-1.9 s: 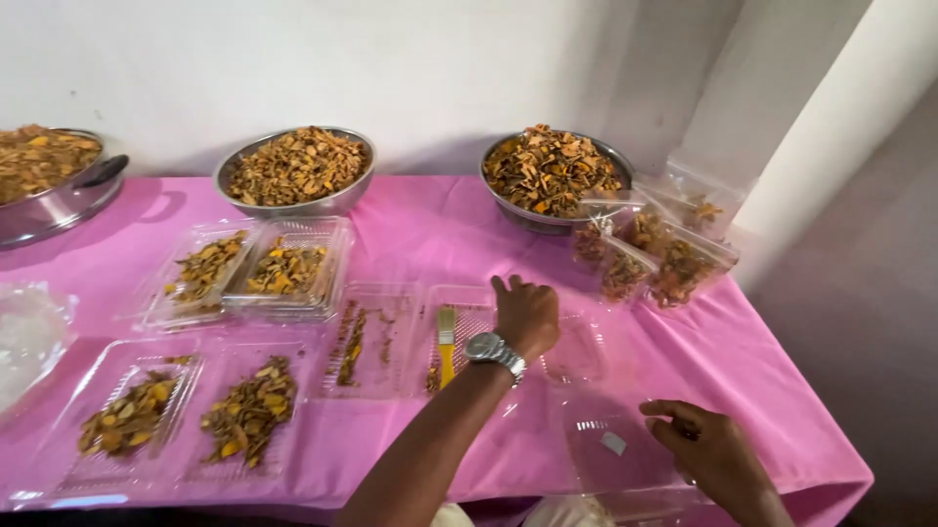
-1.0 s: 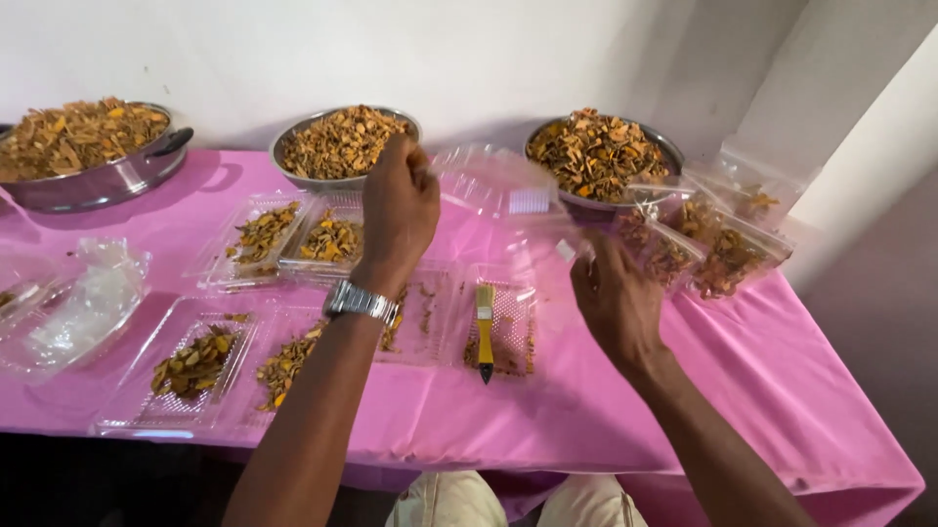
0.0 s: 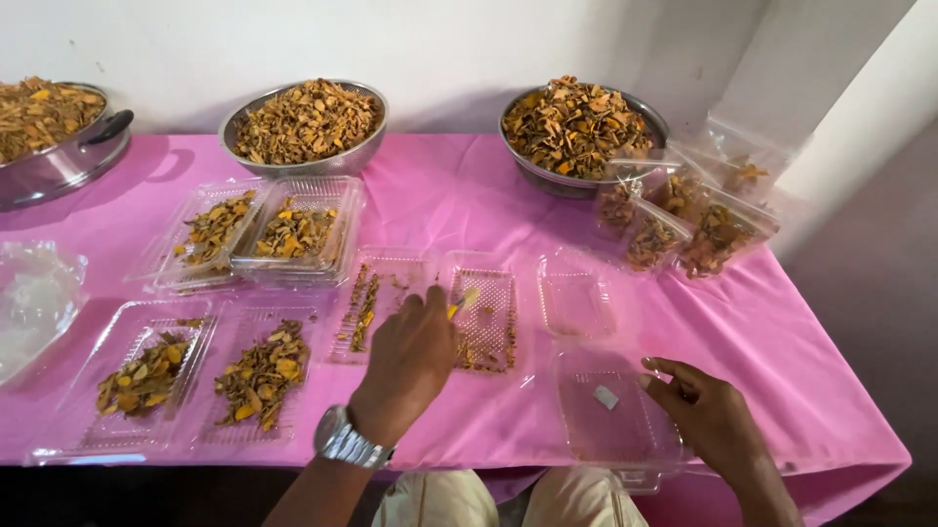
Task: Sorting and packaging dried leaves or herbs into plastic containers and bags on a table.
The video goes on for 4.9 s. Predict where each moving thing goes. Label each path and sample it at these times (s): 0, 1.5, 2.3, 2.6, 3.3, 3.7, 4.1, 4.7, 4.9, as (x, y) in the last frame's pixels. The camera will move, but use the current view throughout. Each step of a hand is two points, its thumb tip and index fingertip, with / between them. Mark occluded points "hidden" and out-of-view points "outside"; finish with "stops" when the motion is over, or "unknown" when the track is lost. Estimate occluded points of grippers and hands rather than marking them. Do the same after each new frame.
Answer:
yellow-handled paintbrush: (459, 305) (567, 321) stops
clear clamshell tray with herb crumbs: (432, 310) (443, 318) (447, 361) (449, 367) (437, 377) (434, 377) (437, 376) (329, 363) (273, 357)
clear clamshell tray with dried slices: (202, 376) (202, 376) (207, 374) (212, 386) (167, 433) (155, 443) (144, 452) (24, 455) (4, 467)
left hand: (449, 324)/(445, 304) (364, 385)/(364, 381) (163, 434)/(100, 457) (156, 457)/(113, 468) (140, 505)/outside (119, 519)/(14, 488) outside/(71, 488) outside outside
right hand: (646, 383)/(646, 362) (525, 378)/(511, 385) (500, 451)/(480, 429) (523, 448)/(494, 434) (506, 464)/(483, 443) (506, 451)/(477, 441) (512, 450)/(483, 441) (378, 439)/(345, 424) (292, 436)/(272, 419)

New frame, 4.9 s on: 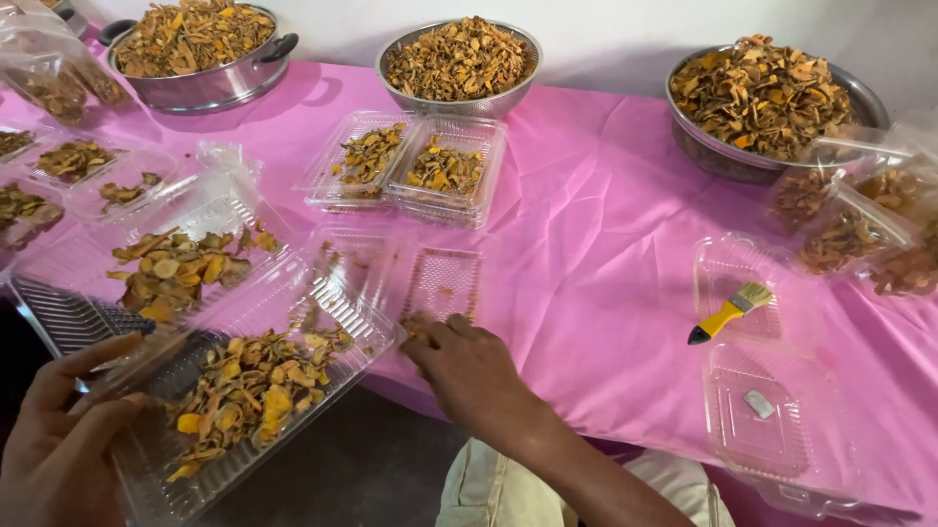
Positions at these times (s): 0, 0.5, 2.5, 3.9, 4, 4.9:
clear clamshell tray with herb crumbs: (396, 290) (362, 286) (346, 288) stops
clear clamshell tray with dried slices: (213, 334) (236, 331) (557, 342) stops
clear clamshell tray with small dried pieces: (407, 161) (407, 161) (407, 161) (516, 131) (556, 150) (596, 203)
left hand: (140, 395)/(138, 341) (160, 380)/(162, 334) (403, 299)/(407, 297) (402, 144)/(414, 147) (446, 159)/(453, 162) (506, 193)/(501, 188)
right hand: (420, 366)/(404, 347) (351, 353)/(343, 345) unknown

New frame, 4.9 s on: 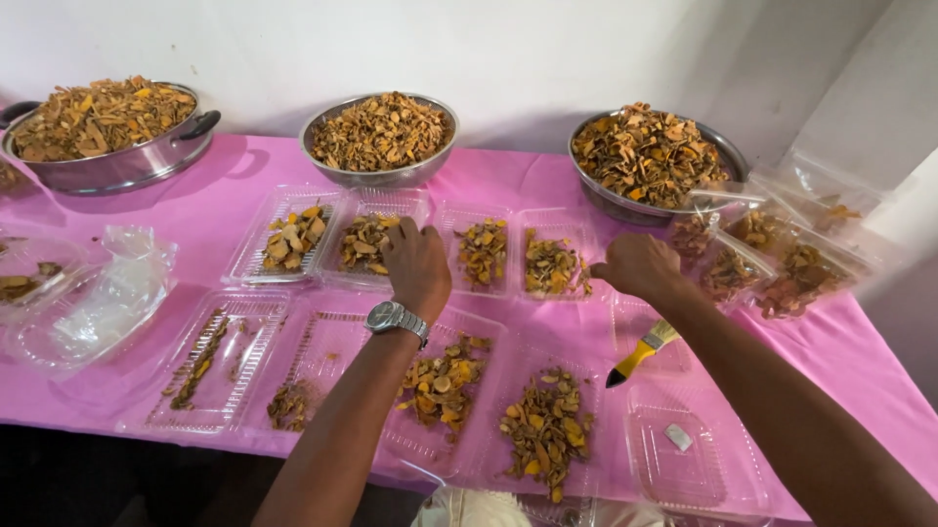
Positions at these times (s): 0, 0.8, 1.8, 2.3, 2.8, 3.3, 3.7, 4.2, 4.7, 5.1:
yellow-handled paintbrush: (642, 351) (642, 351) (650, 363) (721, 360) (697, 388) (649, 347) (642, 391) (654, 396) (802, 434) (753, 454)
thin dried root sliver: hidden hidden hidden hidden hidden (547, 375) (539, 378) (548, 387) (633, 434) (709, 474)
left hand: (433, 252)/(429, 248) (511, 325)/(506, 313) (546, 400)/(551, 402) (547, 399)/(546, 392) (554, 391)/(551, 393) (550, 379)/(555, 369) (541, 380)/(547, 372) (545, 388)/(546, 385) (638, 418)/(633, 395) (562, 392)/(569, 390)
right hand: (588, 274)/(610, 278) (611, 289)/(615, 290) (658, 370)/(646, 355) (729, 378)/(735, 359) (708, 406)/(708, 383) (687, 346)/(672, 335) (676, 394)/(662, 382) (685, 407)/(677, 386) (841, 435)/(828, 433) (783, 462)/(777, 449)

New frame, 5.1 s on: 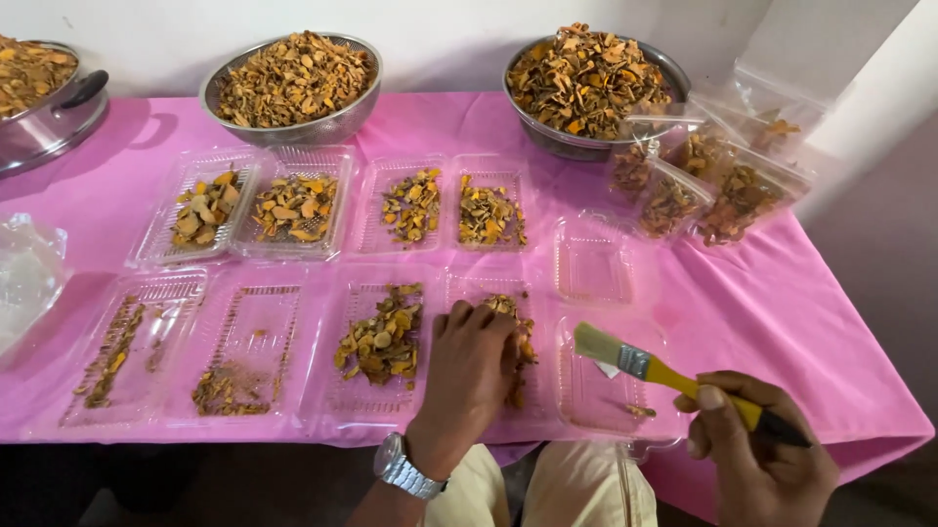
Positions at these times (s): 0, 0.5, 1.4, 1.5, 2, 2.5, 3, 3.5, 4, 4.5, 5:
yellow-handled paintbrush: (686, 385) (579, 387) (601, 400) (639, 388) (714, 405) (656, 407) (651, 405) (599, 421) (634, 434) (624, 448) (734, 424)
small dried root slice: hidden (481, 336) (499, 339) (520, 330) (639, 383) stops
round dried root slice: hidden (517, 390) (517, 390) (517, 390) hidden hidden hidden (502, 356) (508, 362) (507, 369) (603, 349)
left hand: (502, 343)/(510, 340) (482, 341)/(491, 327) (498, 344)/(502, 334) (518, 345)/(523, 332) (511, 402)/(519, 398) (516, 398)/(516, 376) (508, 393)/(516, 375) (505, 361)/(516, 345) (510, 364)/(508, 369) (503, 358)/(512, 365) (596, 339)/(594, 344)
right hand: (706, 392)/(702, 380) (597, 410)/(598, 391) (626, 406)/(623, 394) (660, 401)/(661, 388) (749, 410)/(740, 406) (678, 411)/(674, 405) (671, 412)/(668, 406) (637, 433)/(614, 427) (667, 464)/(640, 448) (658, 463)/(637, 449) (794, 456)/(777, 440)

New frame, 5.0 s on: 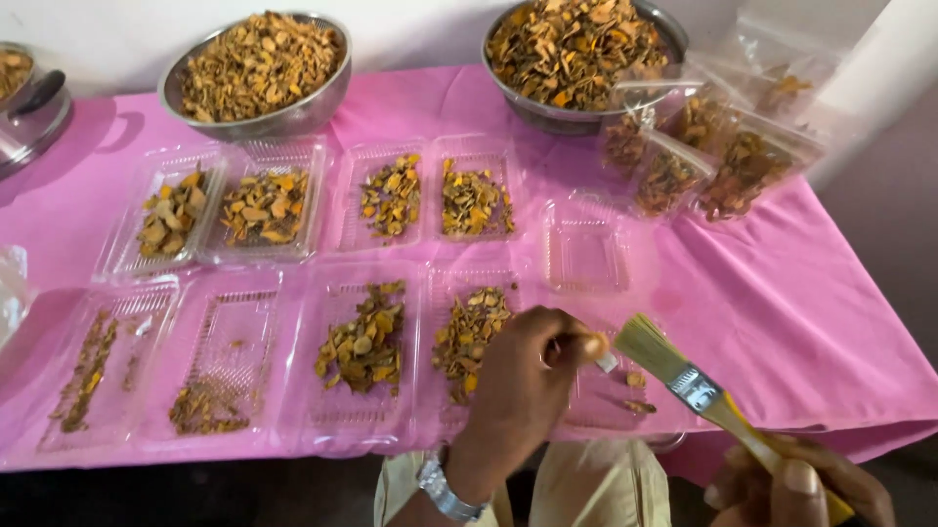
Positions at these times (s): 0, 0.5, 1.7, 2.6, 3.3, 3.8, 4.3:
yellow-handled paintbrush: (736, 425) (724, 414) (640, 419) (639, 423) (617, 431) (744, 425) (650, 430)
round dried root slice: (592, 347) (644, 379) stops
oblong dried root piece: hidden hidden hidden hidden (504, 360) (636, 414) (636, 414)
left hand: (584, 336)/(583, 341) (466, 392)/(492, 357) (492, 340)/(491, 329) (498, 392)/(503, 372) (509, 363)/(525, 341) (512, 357)/(528, 341) (509, 365)/(516, 361)
right hand: (802, 462)/(784, 441) (785, 452)/(770, 436) (673, 443)/(661, 425) (666, 444)/(654, 424) (652, 445)/(629, 436) (789, 448)/(774, 427) (678, 449)/(661, 429)

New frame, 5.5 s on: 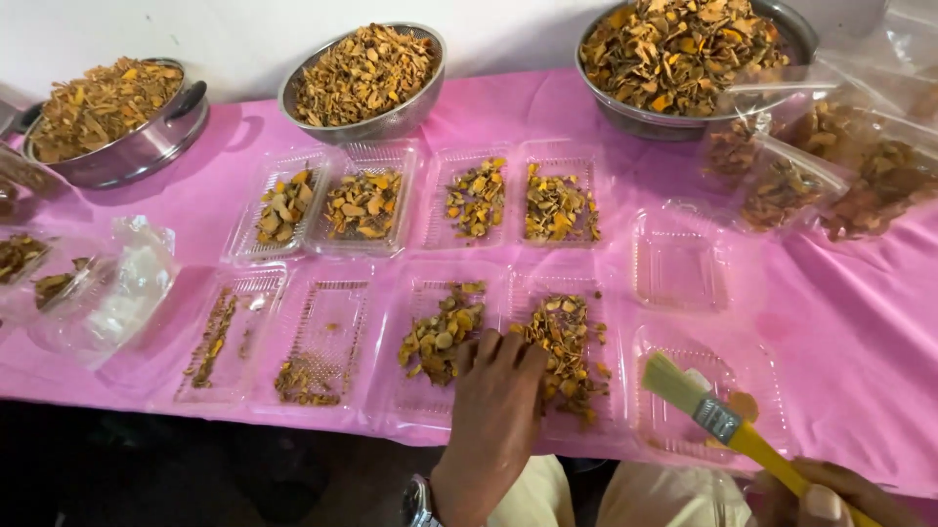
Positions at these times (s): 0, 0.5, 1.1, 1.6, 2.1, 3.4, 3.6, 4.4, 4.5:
yellow-handled paintbrush: (759, 451) (717, 450) (698, 423) (683, 437) hidden (730, 463) (668, 478) (845, 462) (828, 456)
left hand: (516, 395)/(540, 373) (524, 402)/(550, 378) (552, 375)/(565, 361) (568, 362)/(587, 344) (566, 350)/(579, 345) (566, 368)/(567, 369) (571, 364)/(581, 358) (560, 373)/(564, 371) (545, 386)/(557, 370)
right hand: (790, 458)/(769, 499) (754, 457)/(720, 481) (708, 474)/(693, 395) (724, 396)/(702, 405) unknown

